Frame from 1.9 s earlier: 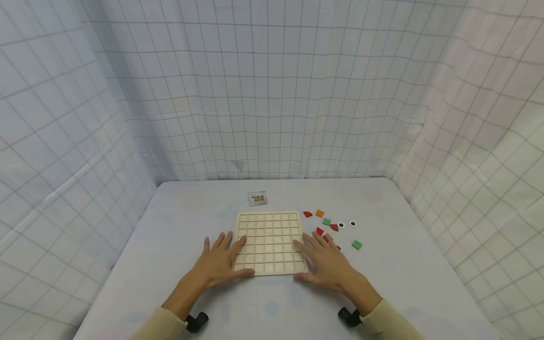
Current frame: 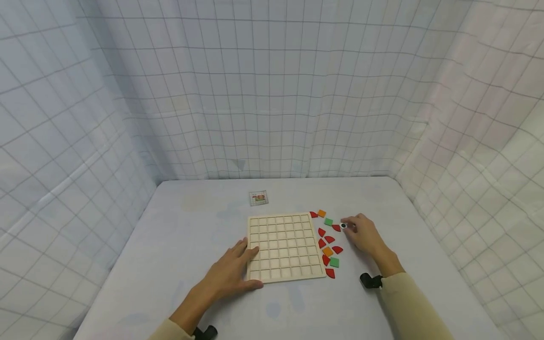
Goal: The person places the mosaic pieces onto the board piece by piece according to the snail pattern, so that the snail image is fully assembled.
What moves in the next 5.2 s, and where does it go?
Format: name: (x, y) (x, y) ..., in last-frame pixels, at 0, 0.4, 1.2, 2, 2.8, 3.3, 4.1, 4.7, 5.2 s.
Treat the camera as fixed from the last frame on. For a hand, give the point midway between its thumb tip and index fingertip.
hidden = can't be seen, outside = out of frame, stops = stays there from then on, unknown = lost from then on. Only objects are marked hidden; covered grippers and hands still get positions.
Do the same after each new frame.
black and white eye tile: (343, 226) (343, 225) (323, 221) (273, 228) (265, 229) stops
right hand: (334, 226) (334, 226) (313, 223) (263, 228) (258, 228) (255, 228) (276, 219) (317, 212) (339, 216)

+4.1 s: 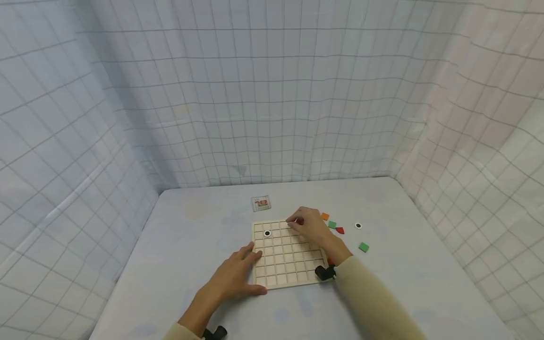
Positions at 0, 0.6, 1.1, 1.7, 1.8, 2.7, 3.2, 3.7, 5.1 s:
black and white eye tile: (359, 226) hidden hidden (358, 226) (358, 226) (354, 226) (337, 220) (310, 222) (276, 233)
right hand: (279, 223) (320, 215) (342, 218) (348, 227) (348, 227) (343, 227) (327, 221) (300, 223) (268, 233)

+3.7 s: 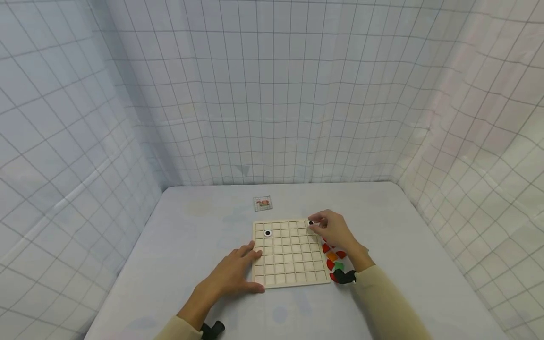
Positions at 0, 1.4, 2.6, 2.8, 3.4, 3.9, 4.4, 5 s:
black and white eye tile: (311, 223) (277, 233) stops
right hand: (301, 224) (269, 233) (275, 227) (281, 224) (304, 218) (310, 219) stops

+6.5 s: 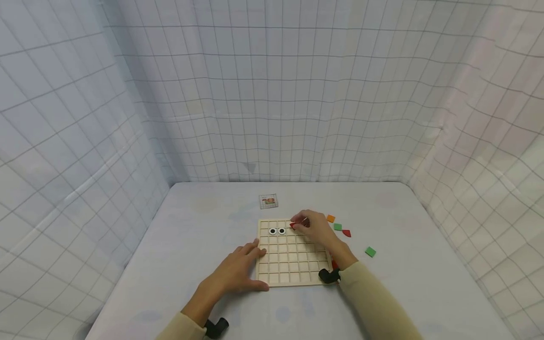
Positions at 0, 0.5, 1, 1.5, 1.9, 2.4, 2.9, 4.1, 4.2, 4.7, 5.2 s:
red quarter-circle tile: (293, 226) (282, 233) (274, 237) stops
right hand: (284, 224) (271, 232) (265, 236) (264, 237) (263, 237) (263, 240) (274, 238) (318, 237) (318, 237) (319, 237) (320, 232)

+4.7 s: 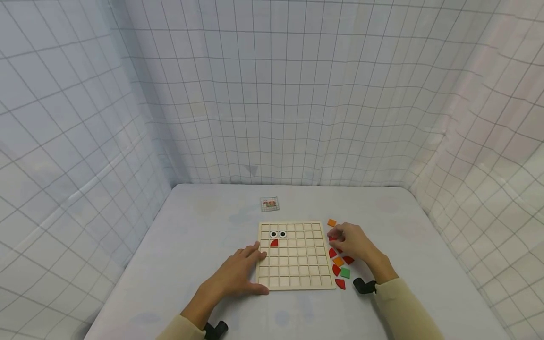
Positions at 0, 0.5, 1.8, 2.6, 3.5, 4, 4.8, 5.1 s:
red quarter-circle tile: (332, 239) (333, 232) (298, 236) (284, 240) stops
right hand: (320, 240) (321, 235) (289, 234) (275, 238) (274, 241) (275, 245) (285, 242) (296, 239)

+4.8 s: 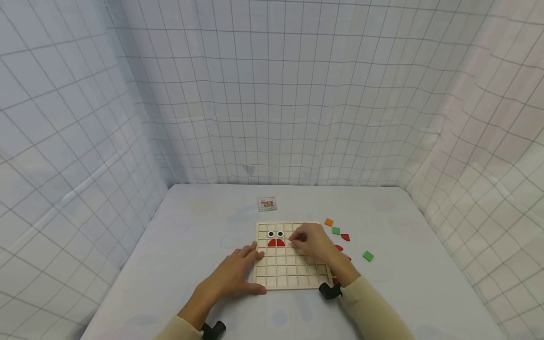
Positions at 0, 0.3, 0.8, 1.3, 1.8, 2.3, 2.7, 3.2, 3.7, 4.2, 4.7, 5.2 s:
green square tile: (336, 230) (336, 230) (336, 230) (336, 230) (335, 232) (335, 232) (327, 231) (310, 238) (290, 250) (285, 251) stops
right hand: (282, 242) (294, 238) (316, 230) (326, 231) (328, 233) (327, 234) (319, 234) (301, 239) (281, 251) (275, 254) stops

